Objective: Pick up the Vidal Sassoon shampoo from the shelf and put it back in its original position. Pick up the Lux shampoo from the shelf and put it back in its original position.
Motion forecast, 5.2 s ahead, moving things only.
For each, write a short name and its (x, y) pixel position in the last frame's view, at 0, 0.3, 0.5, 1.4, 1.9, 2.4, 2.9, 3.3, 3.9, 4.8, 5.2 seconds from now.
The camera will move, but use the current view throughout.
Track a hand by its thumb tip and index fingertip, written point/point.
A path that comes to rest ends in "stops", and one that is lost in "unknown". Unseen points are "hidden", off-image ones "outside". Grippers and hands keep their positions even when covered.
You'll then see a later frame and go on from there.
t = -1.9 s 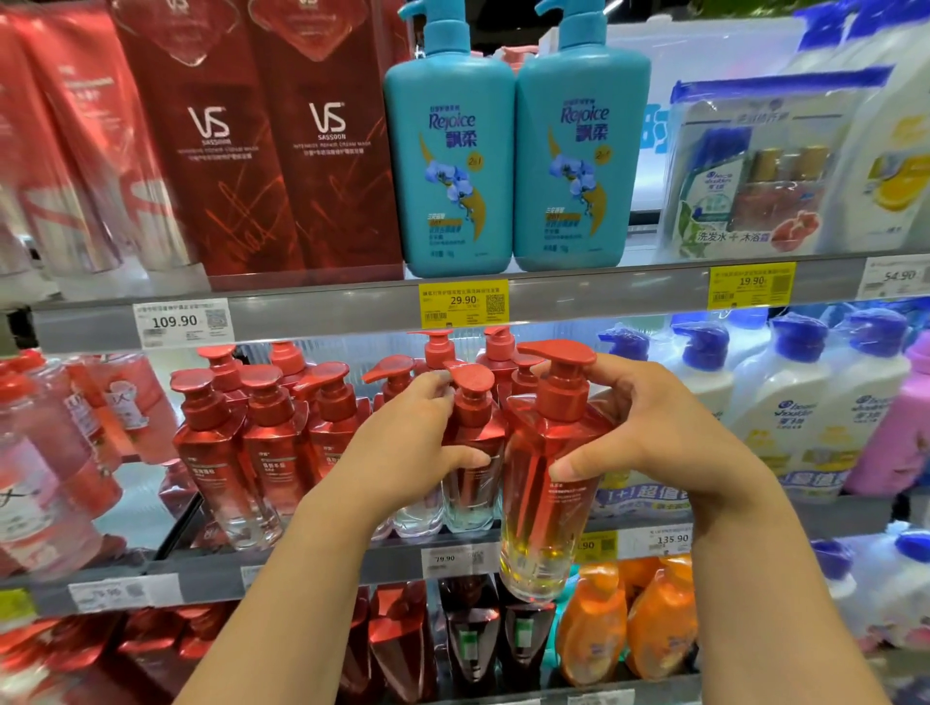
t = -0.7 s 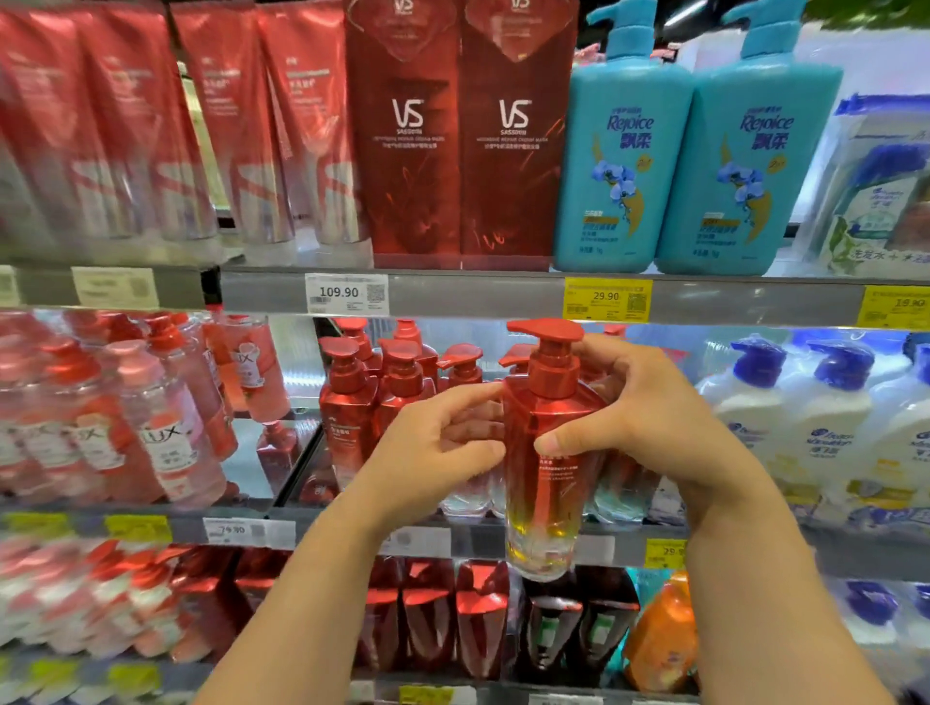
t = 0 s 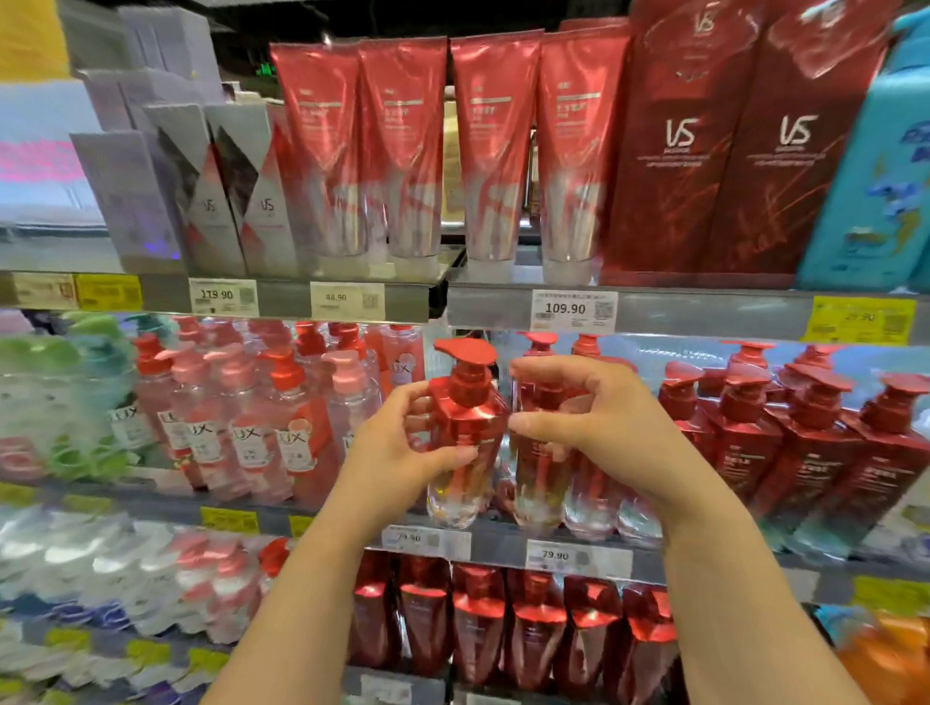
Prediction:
red Vidal Sassoon pump bottle: (465, 436) (486, 438) (487, 440) (465, 437) stops
coral Lux bottle with red pump: (160, 407) (160, 407) (160, 407) (160, 407) (160, 407) (160, 407) (157, 419) (128, 426) (110, 406) (351, 433) (344, 429)
pale pink Lux bottle with pink pump: (353, 417) (353, 417) (353, 417) (353, 417) (353, 417) (353, 417) (344, 431) (336, 436) (295, 433) (394, 422) (374, 419)
left hand: (479, 459)/(451, 388) (494, 450)/(469, 393) (495, 447)/(473, 394) (272, 454)/(265, 439) (157, 423)/(139, 408) (154, 382)/(127, 351) (168, 389)/(149, 362) (151, 407)/(113, 383) (124, 378)/(130, 329) (368, 402)/(335, 385) (369, 398)/(332, 386)
right hand: (512, 425)/(510, 367) (525, 432)/(524, 397) (535, 435)/(535, 401) (277, 434)/(302, 376) (250, 403)/(304, 340) (273, 377)/(303, 343) (320, 405)/(377, 366) (311, 408)/(361, 383) (278, 414)/(305, 373) (370, 409)/(401, 349) (346, 399)/(382, 346)

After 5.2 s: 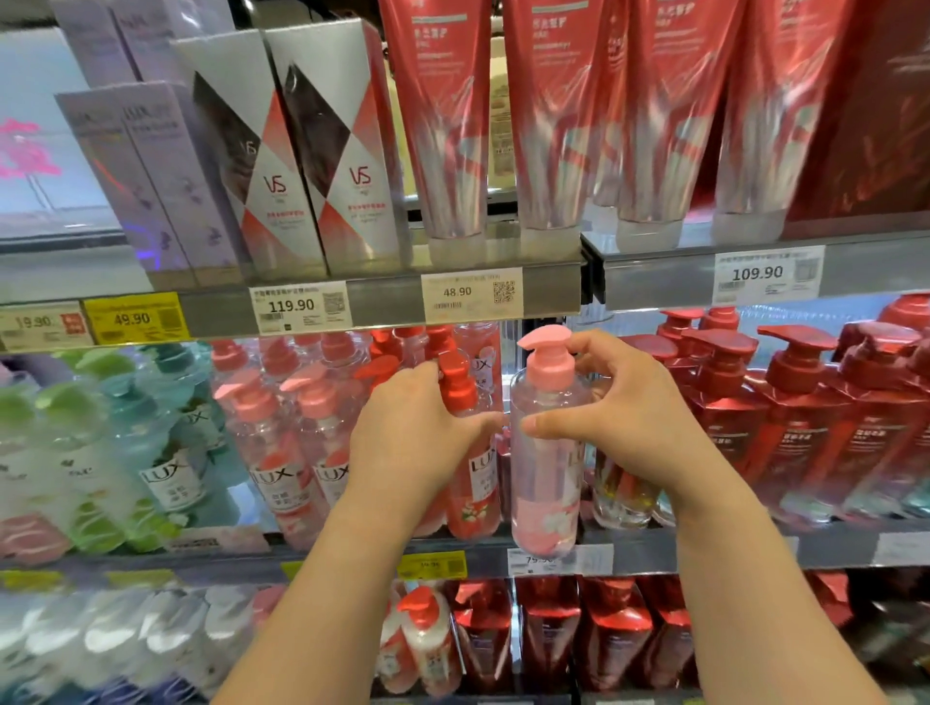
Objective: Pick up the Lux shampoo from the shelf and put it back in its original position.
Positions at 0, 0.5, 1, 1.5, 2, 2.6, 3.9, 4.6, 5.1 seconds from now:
coral Lux bottle with red pump: (468, 454) (452, 467) (452, 467) (452, 467) (452, 467) (452, 467) (452, 467) hidden hidden
pale pink Lux bottle with pink pump: (548, 445) (504, 459) (282, 473) (177, 460) (212, 450) (210, 465) (207, 464) (207, 464) hidden
left hand: (503, 413)/(451, 404) (468, 411)/(428, 342) (300, 509)/(272, 398) (203, 467)/(148, 400) (230, 452)/(176, 391) (219, 453)/(182, 417) (172, 441)/(134, 419) outside outside
right hand: (521, 427)/(537, 350) (476, 432)/(505, 346) (194, 446)/(269, 360) (192, 392)/(212, 383) (293, 388)/(288, 390) (283, 381)/(276, 378) (165, 404)/(196, 366) outside outside

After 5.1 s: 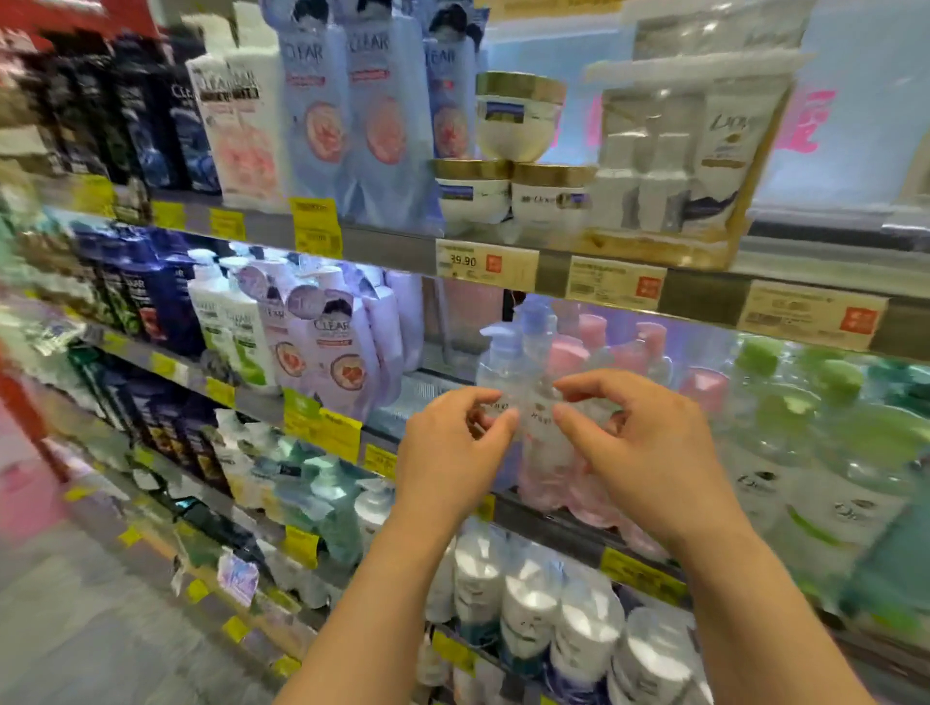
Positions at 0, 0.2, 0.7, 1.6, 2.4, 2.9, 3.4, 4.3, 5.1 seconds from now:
left hand: (512, 407)/(501, 396) (464, 391)/(457, 384) (346, 342)/(326, 329) (316, 345)/(311, 316) (315, 365)/(309, 360) (402, 361)/(407, 339) (211, 173)/(204, 160) (220, 34)/(221, 44) (212, 43)/(220, 43)
right hand: (559, 406)/(554, 387) (484, 386)/(483, 371) (383, 377)/(383, 364) (329, 347)/(349, 335) (343, 366)/(360, 352) (422, 361)/(416, 350) (275, 241)/(265, 224) (216, 71)/(227, 10) (246, 85)/(244, 39)

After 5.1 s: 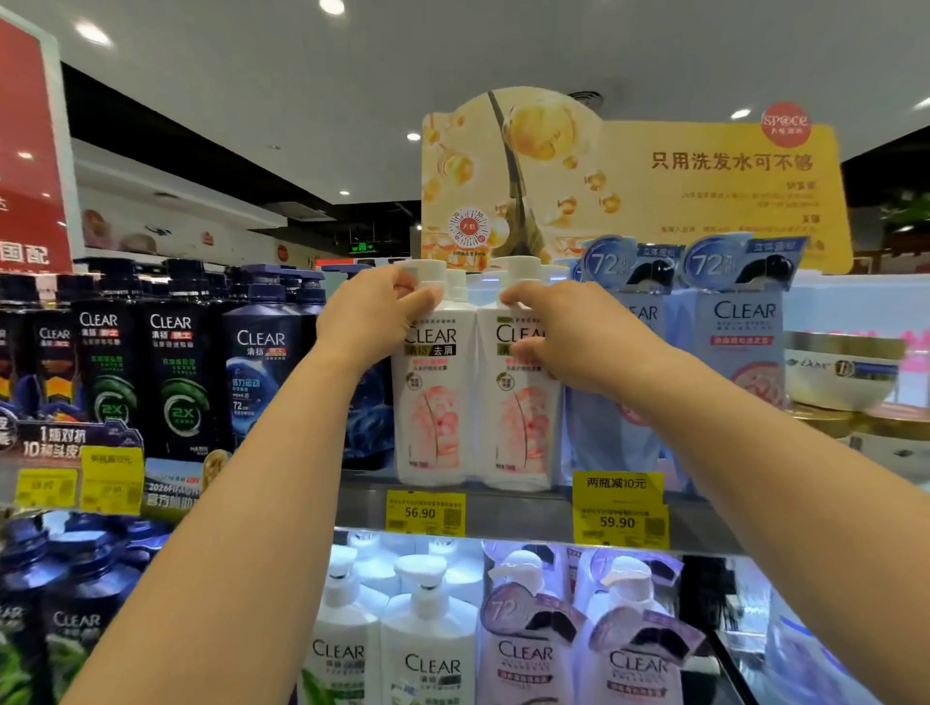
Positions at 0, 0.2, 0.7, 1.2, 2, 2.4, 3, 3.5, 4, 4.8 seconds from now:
left hand: (439, 289)/(429, 286) (440, 285)/(432, 286) (606, 463)/(586, 442) outside/(922, 685) outside outside outside outside outside outside
right hand: (514, 340)/(503, 290) (517, 347)/(508, 295) (673, 487)/(658, 450) outside outside outside outside outside outside outside

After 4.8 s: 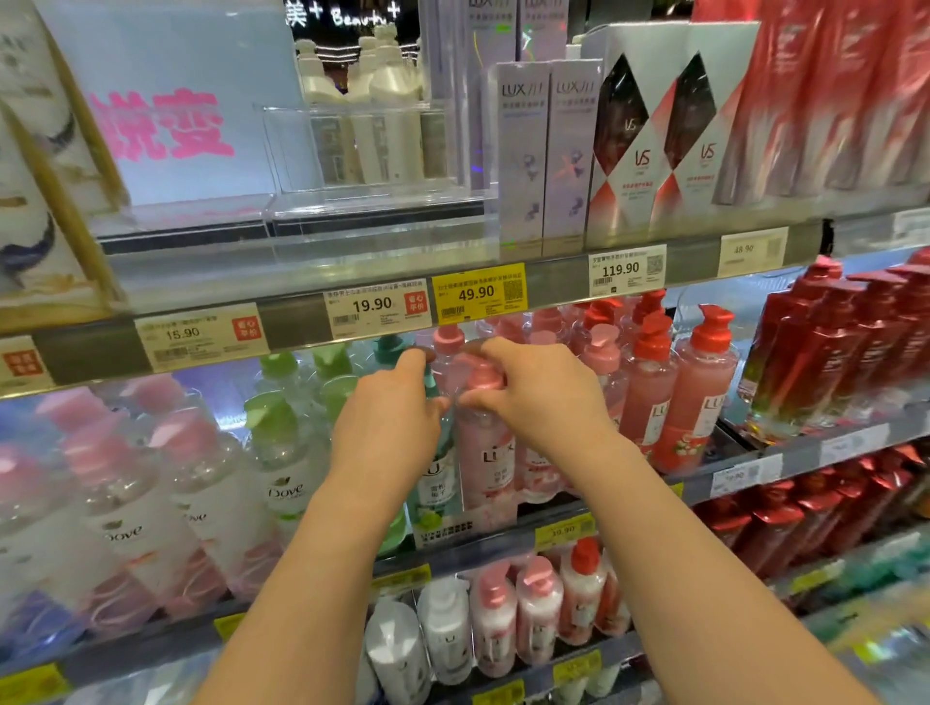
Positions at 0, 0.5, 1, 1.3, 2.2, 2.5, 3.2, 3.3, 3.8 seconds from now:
left hand: (445, 390)/(425, 354) (448, 395)/(415, 340) (520, 395)/(490, 334) (510, 407)/(494, 342) (620, 388)/(612, 363) (632, 382)/(622, 373) (637, 376)/(613, 371) (641, 377)/(623, 379) (725, 377)/(713, 391)
right hand: (454, 389)/(464, 341) (524, 348)/(526, 320) (528, 379)/(544, 359) (519, 408)/(528, 350) (613, 355)/(606, 313) (651, 322)/(636, 289) (641, 352)/(627, 311) (662, 342)/(644, 305) (699, 376)/(702, 327)

